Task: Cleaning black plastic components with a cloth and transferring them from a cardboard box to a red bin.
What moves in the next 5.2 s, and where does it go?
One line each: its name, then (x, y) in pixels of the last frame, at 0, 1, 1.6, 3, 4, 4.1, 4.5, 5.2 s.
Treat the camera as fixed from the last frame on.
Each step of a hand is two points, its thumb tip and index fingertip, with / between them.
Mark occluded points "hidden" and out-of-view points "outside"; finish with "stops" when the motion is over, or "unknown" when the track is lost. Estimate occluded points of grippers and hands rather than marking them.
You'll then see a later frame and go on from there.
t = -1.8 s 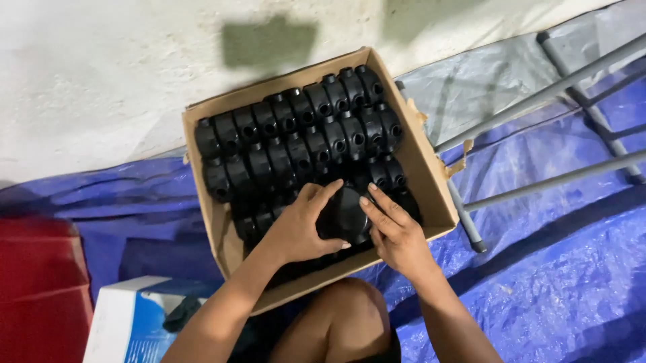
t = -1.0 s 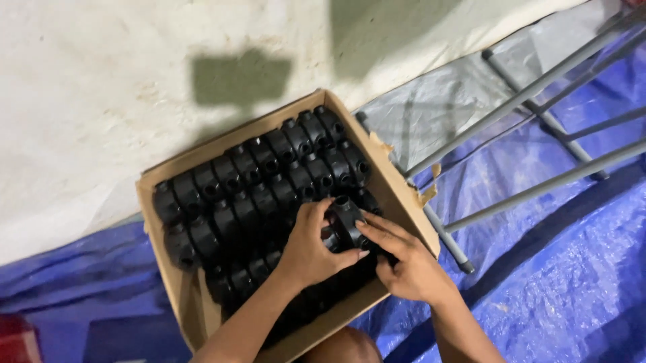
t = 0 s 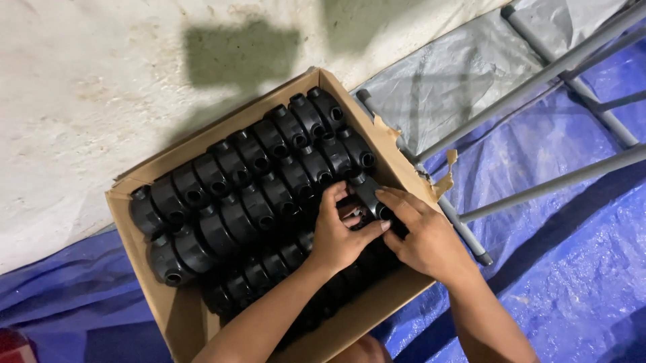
black round plastic junction box: (368, 197) (375, 181) (375, 184) (378, 191) (378, 191) (378, 191) (378, 191) hidden
left hand: (388, 224)/(345, 183) (379, 196)/(361, 181) (383, 206)/(362, 185) (344, 267)/(330, 248) outside outside outside outside
right hand: (383, 229)/(373, 191) (391, 209)/(386, 181) (394, 221)/(387, 182) (355, 264)/(351, 240) outside outside outside outside

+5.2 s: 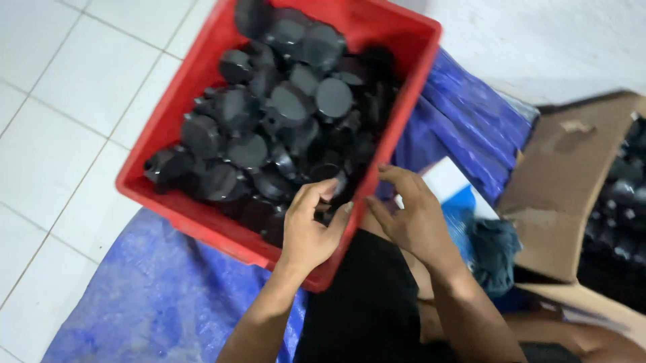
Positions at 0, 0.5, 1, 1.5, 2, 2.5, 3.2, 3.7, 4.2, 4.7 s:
black round plastic junction box: (290, 103) (290, 103) (291, 103) (291, 107) (293, 109) (289, 99) (290, 91) (293, 79) (356, 109) (484, 183)
left hand: (349, 205)/(336, 182) (292, 133)/(278, 106) (287, 128)/(269, 82) (291, 127)/(272, 89) (290, 133)/(270, 85) (291, 119)/(267, 78) (284, 111)/(266, 72) (292, 107)/(264, 56) (346, 145)/(329, 78) (458, 207)/(485, 153)
right hand: (365, 200)/(379, 176) (315, 138)/(319, 114) (305, 126)/(295, 80) (297, 137)/(282, 77) (299, 133)/(287, 80) (295, 121)/(284, 73) (298, 110)/(281, 65) (297, 102)/(287, 50) (351, 141)/(363, 77) (470, 213)/(521, 158)

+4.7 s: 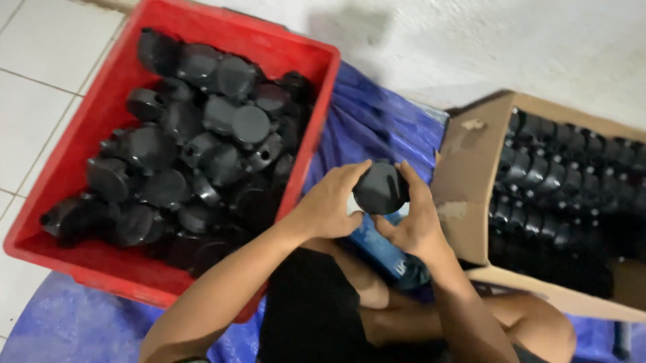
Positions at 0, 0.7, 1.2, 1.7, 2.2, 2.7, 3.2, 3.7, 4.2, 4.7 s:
black round plastic junction box: (381, 189) (402, 232) (398, 233) (400, 228) (391, 231) (388, 230) (398, 230) (387, 231) (389, 229) (393, 229)
dark teal cloth: (413, 273) (421, 255) (426, 245) (429, 243) (419, 241) (413, 236) (423, 239) (420, 243) (419, 238) (417, 236)
left hand: (360, 215)/(372, 162) (394, 258)/(392, 205) (396, 256)/(390, 207) (392, 250)/(395, 205) (397, 253)/(395, 209) (397, 251)/(393, 208) (406, 255)/(395, 206) (391, 246)/(391, 209) (393, 240)/(394, 210) (399, 246)/(393, 209)
right hand: (373, 218)/(403, 163) (397, 256)/(419, 209) (430, 248)/(432, 226) (436, 239)/(432, 223) (406, 215)/(408, 205) (400, 226)/(401, 209) (417, 224)/(420, 205) (385, 235)/(397, 213) (383, 235)/(399, 207) (390, 235)/(405, 206)

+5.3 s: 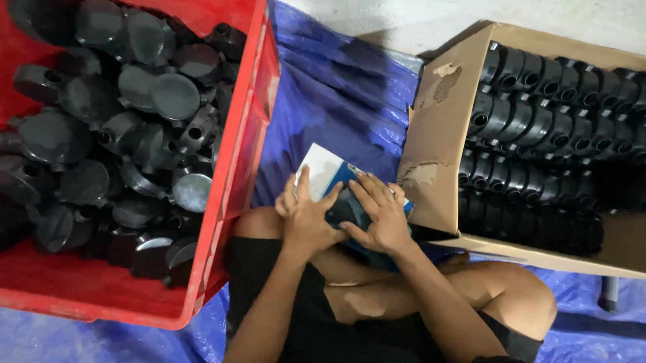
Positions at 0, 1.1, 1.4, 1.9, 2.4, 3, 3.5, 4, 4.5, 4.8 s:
dark teal cloth: (365, 212) (383, 224) (386, 224) (383, 226) (382, 223) (389, 226) (387, 225) (391, 228) stops
left hand: (351, 231)/(341, 186) (358, 230)/(340, 183) (358, 236)/(338, 183) (357, 236)/(340, 186) (360, 237)/(342, 183) (363, 235)/(345, 185) (364, 234)/(344, 183) (363, 242)/(343, 186) stops
right hand: (339, 225)/(351, 181) (347, 220)/(346, 198) (352, 203)/(356, 188) (345, 203)/(345, 191) (370, 212)/(367, 203) (354, 205)/(353, 192) (350, 203)/(352, 189) (351, 207)/(358, 190) (351, 211)/(356, 194) (360, 224)/(361, 209)

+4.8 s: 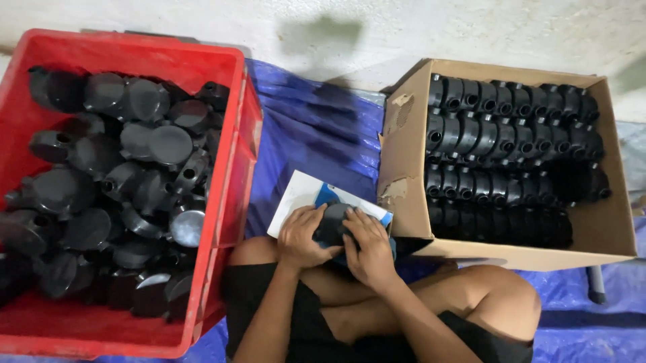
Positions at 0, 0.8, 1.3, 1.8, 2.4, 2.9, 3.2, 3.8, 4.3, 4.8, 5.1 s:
dark teal cloth: (371, 237) (370, 233) (371, 229) (370, 233) (363, 234) (355, 229) (349, 220) (352, 226) (354, 236) (361, 235) (363, 233)
left hand: (349, 249)/(325, 203) (350, 244)/(326, 202) (348, 244)/(327, 202) (342, 245)/(325, 200) (333, 244)/(324, 201) (335, 244)/(327, 204) (337, 248)/(330, 201) (329, 236)/(326, 207) (325, 240)/(320, 196) (325, 239)/(330, 206) (331, 246)/(331, 207)
right hand: (344, 235)/(344, 221) (339, 236)/(337, 221) (349, 221)/(346, 210) (340, 217)/(338, 206) (329, 216)/(325, 210) (328, 219)/(328, 201) (339, 223)/(341, 211) (321, 226)/(320, 215) (325, 227)/(323, 213) (339, 256)/(334, 258) (357, 244)/(348, 247)

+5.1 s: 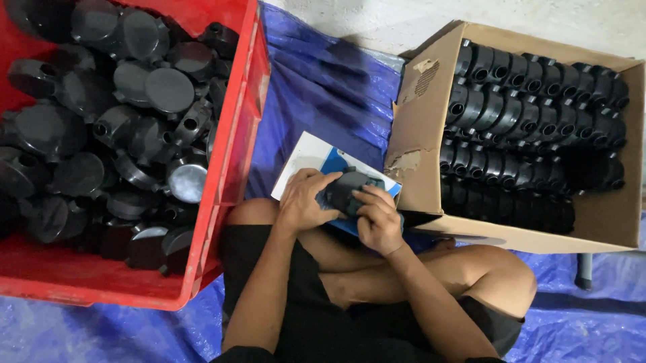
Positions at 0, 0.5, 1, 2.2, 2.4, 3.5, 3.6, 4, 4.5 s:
left hand: (338, 213)/(342, 173) (345, 219)/(342, 176) (333, 212)/(341, 173) (327, 197)/(319, 153) (339, 198)/(342, 173) (349, 192)/(355, 176) stops
right hand: (367, 213)/(357, 215) (366, 186)/(359, 175) (330, 213)/(333, 211) (322, 217)/(323, 207) (338, 220)/(336, 211) (354, 198)/(357, 170) (358, 204)/(362, 176) (356, 191)/(357, 170) (354, 185)/(356, 167)

